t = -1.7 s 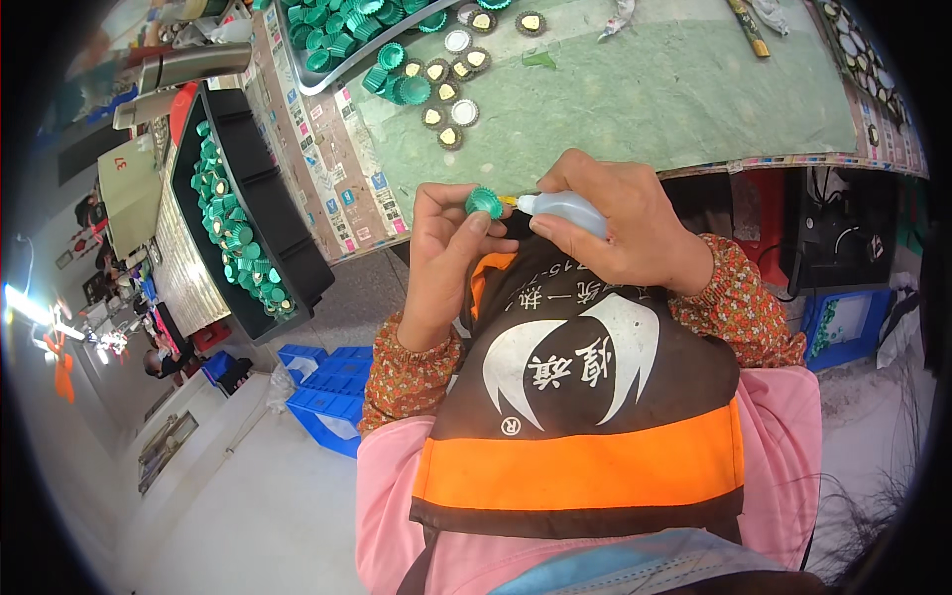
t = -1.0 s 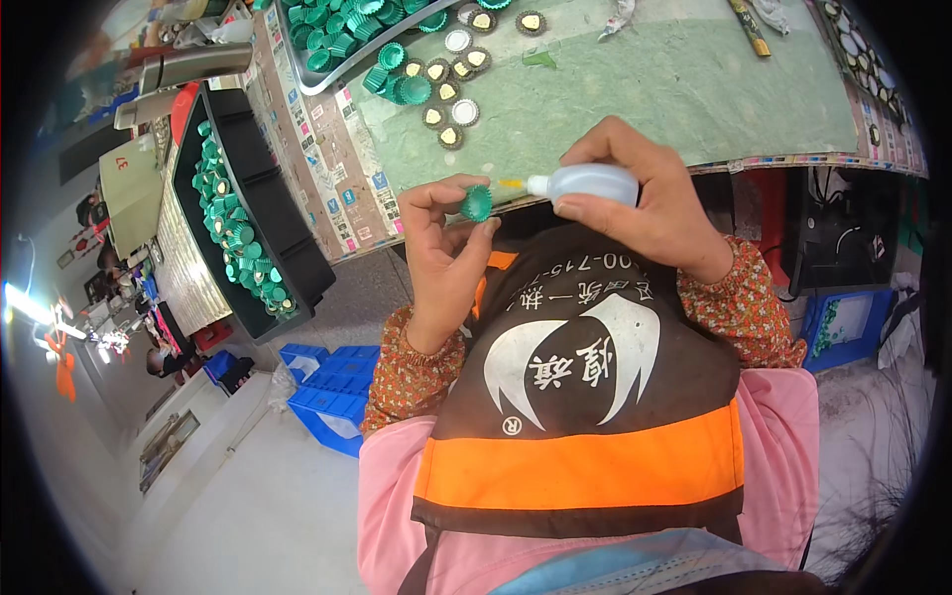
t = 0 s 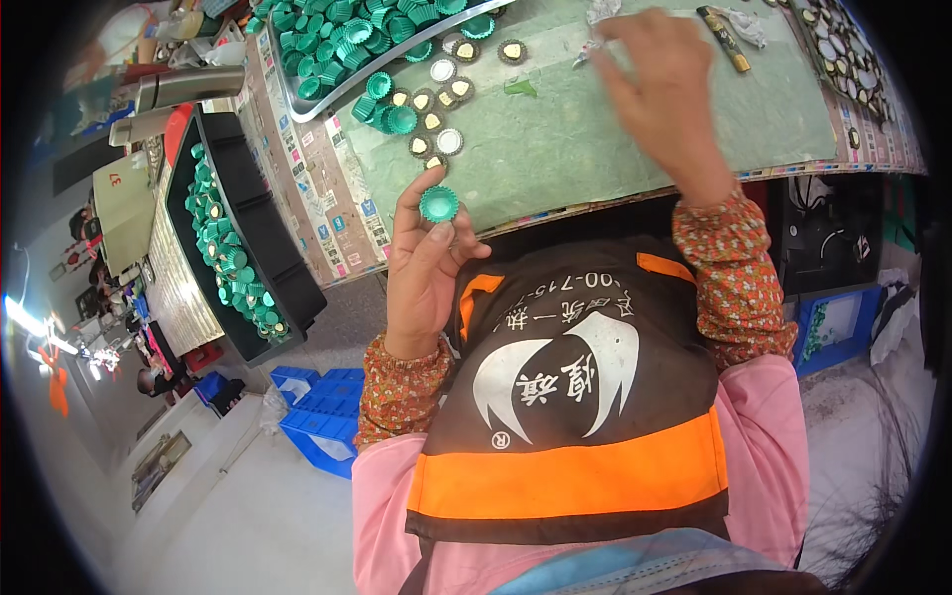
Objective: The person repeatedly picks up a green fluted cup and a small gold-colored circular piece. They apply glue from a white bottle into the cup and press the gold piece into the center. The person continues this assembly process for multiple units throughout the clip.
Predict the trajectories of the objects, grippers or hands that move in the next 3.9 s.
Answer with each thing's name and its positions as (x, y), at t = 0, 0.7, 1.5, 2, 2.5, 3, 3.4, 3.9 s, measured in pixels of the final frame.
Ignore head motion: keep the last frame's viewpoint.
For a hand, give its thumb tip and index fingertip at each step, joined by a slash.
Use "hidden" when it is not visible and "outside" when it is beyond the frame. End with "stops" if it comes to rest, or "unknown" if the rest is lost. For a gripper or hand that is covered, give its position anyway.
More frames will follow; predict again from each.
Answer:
green fluted cup: (439, 205) (456, 210) (469, 212) (475, 217) (479, 219) (489, 224) (494, 233) (485, 225)
brown fluted piece with gold center: (513, 52) (530, 115) (500, 217) (505, 204) (508, 204) (495, 212) (493, 218) (498, 229)
left hand: (443, 221)/(435, 172) (435, 224)/(449, 177) (450, 223)/(473, 185) (446, 225)/(482, 197) (468, 238)/(471, 197) (491, 243)/(472, 209) (472, 237)/(489, 204) (469, 234)/(493, 196)
right hand: (601, 62)/(606, 33) (547, 123)/(542, 101) (528, 232)/(513, 196) (533, 217)/(522, 186) (531, 218)/(525, 188) (510, 227)/(513, 196) (519, 235)/(511, 200) (524, 245)/(510, 209)

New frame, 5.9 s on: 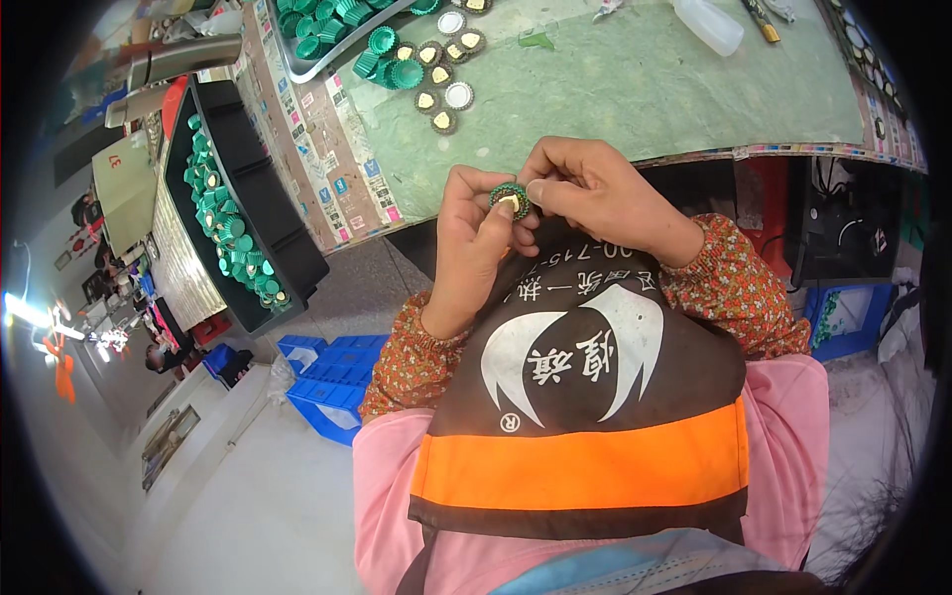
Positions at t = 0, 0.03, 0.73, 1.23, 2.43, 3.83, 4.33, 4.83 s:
white glue bottle with yellow nozzle: (708, 24) (708, 24) (708, 24) (697, 14) (542, 130) (568, 219) (572, 217) (574, 209)
green fluted cup: (509, 199) (511, 200) (218, 228) hidden hidden hidden hidden hidden
green fluted cup: (405, 73) (405, 73) (405, 73) (405, 73) (509, 163) (496, 175) (501, 177) (503, 181)
left hand: (506, 199)/(507, 182) (507, 199)/(507, 182) (213, 246)/(218, 208) (396, 92)/(386, 60) (496, 176)/(509, 142) (482, 189)/(497, 143) (485, 190)/(508, 152) (485, 187)/(513, 165)
right hand: (530, 199)/(535, 196) (531, 197)/(536, 196) (661, 50)/(659, 41) (693, 26)/outside (524, 151)/(530, 114) (548, 227)/(545, 189) (551, 225)/(561, 195) (556, 210)/(572, 188)

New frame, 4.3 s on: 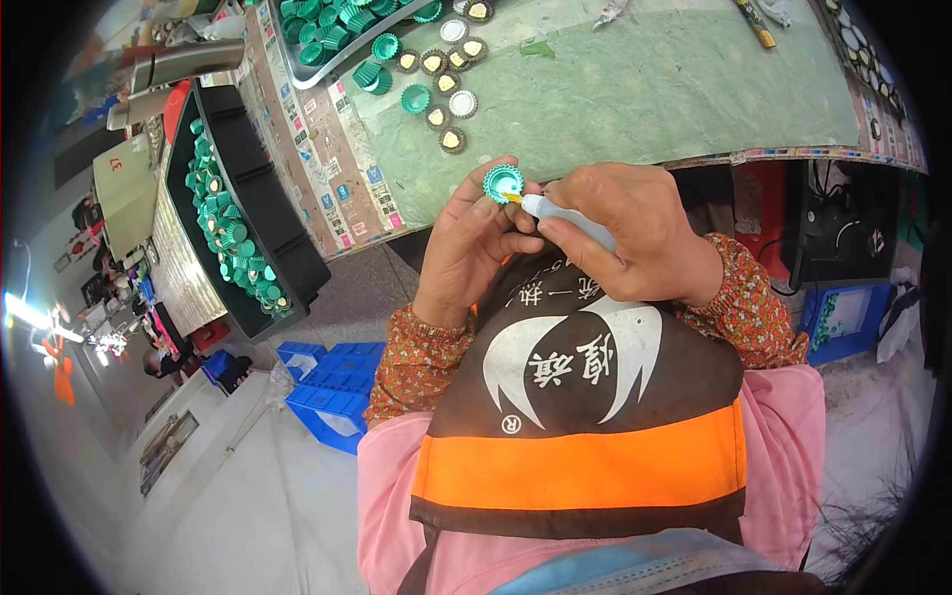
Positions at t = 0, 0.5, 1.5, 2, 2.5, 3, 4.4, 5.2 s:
white glue bottle with yellow nozzle: (573, 223) (575, 215) (698, 55) (688, 26) stops
green fluted cup: (503, 184) (505, 188) (471, 177) (426, 163) (436, 165) (470, 172) (501, 197) (507, 197)
brown fluted piece with gold center: (473, 49) (473, 49) (473, 49) (473, 49) (475, 46) (502, 124) (507, 196) (508, 200)
left hand: (487, 197)/(509, 160) (487, 194)/(514, 172) (478, 196)/(456, 154) (418, 188)/(424, 133) (424, 190)/(435, 135) (453, 189)/(469, 145) (506, 205)/(511, 166) (504, 202)/(505, 177)
right hand: (553, 231)/(562, 202) (557, 217)/(573, 195) (687, 57)/(690, 32) (676, 23)/outside (483, 62)/(489, 34) (529, 140)/(507, 104) (530, 217)/(525, 188) (526, 203)/(532, 194)

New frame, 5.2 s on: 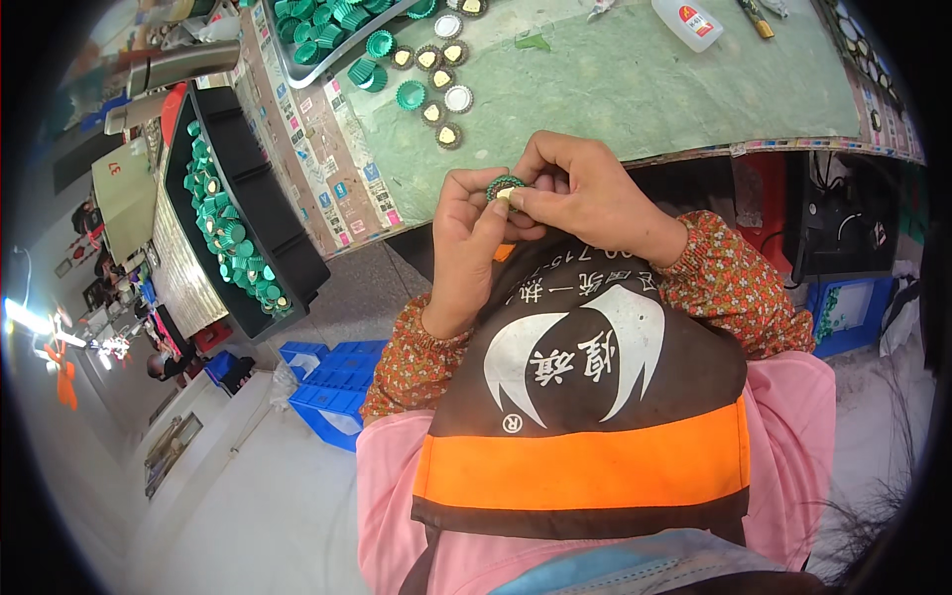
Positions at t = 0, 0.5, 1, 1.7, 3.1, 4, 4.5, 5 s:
white glue bottle with yellow nozzle: (687, 19) (687, 19) (676, 11) (684, 13) (575, 138) (576, 217) (573, 216) (604, 158)
green fluted cup: (360, 71) (360, 71) (360, 71) (342, 72) (477, 157) (498, 171) (504, 174) (483, 176)
left hand: (502, 196)/(503, 171) (507, 202)/(509, 179) (205, 253)/(203, 213) (354, 74)/(340, 56) (454, 163)/(488, 128) (469, 172)/(504, 141) (477, 177)/(514, 147) (452, 181)/(485, 162)
right hand: (524, 197)/(531, 187) (520, 190)/(529, 194) (674, 32)/(678, 17) (680, 18)/outside (561, 155)/(559, 107) (550, 224)/(563, 194) (551, 219)/(563, 196) (579, 167)/(591, 132)

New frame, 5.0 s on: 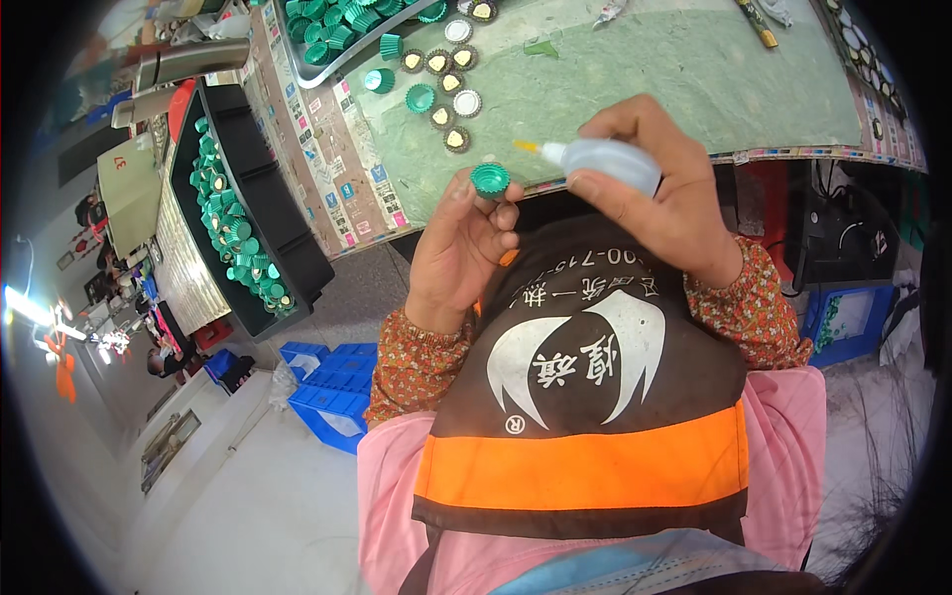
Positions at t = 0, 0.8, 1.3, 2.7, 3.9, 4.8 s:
white glue bottle with yellow nozzle: (608, 165) (675, 67) (683, 50) (696, 33) stops
green fluted cup: (489, 181) (467, 183) (454, 189) (432, 187) (483, 186) (493, 199)
brown fluted piece with gold center: (463, 58) (463, 58) (463, 58) (569, 94) (505, 183) (500, 198)
left hand: (458, 186)/(491, 168) (476, 202)/(449, 171) (473, 207)/(430, 182) (433, 207)/(412, 171) (466, 199)/(485, 156) (467, 193)/(502, 166)
right hand: (584, 173)/(595, 139) (660, 71)/(666, 43) (667, 48)/(673, 28) (576, 86)/(564, 92) (527, 200)/(511, 162) (531, 215)/(516, 189)

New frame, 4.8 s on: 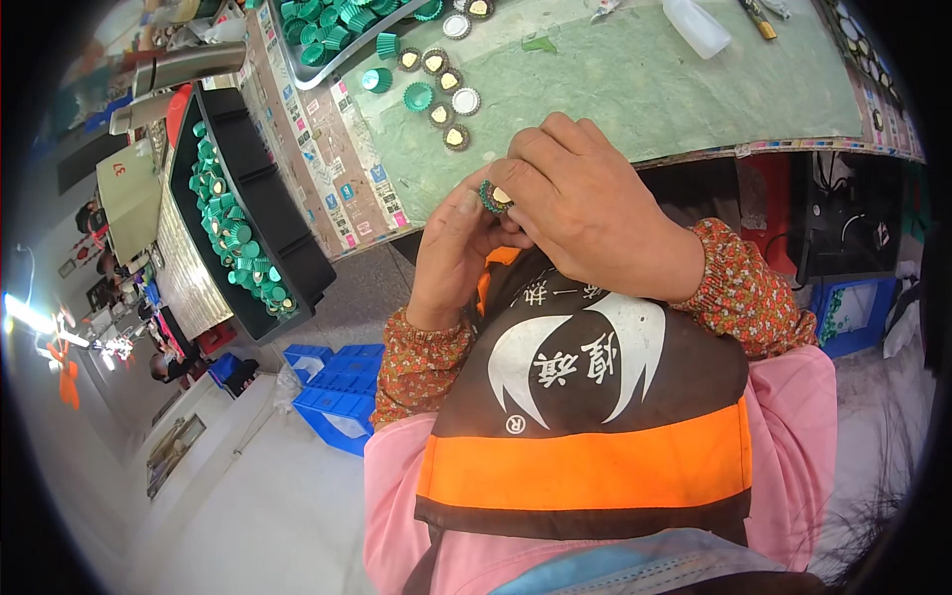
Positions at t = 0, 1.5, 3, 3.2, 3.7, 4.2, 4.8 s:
white glue bottle with yellow nozzle: (696, 27) (696, 27) (701, 27) (685, 21) (691, 30) (547, 119) (573, 132)
green fluted cup: (376, 80) (376, 80) (376, 80) (376, 80) (362, 89) (494, 145) (506, 169)
left hand: (468, 191)/(503, 163) (499, 201)/(497, 175) (215, 256)/(217, 211) (328, 129)/(314, 109) (379, 88)/(359, 75) (476, 162)/(490, 118) (485, 180)/(509, 138)
right hand: (533, 212)/(517, 186) (528, 202)/(529, 178) (706, 27)/outside (684, 31)/outside (674, 36)/(679, 2) (521, 147)/(527, 109) (561, 157)/(552, 105)

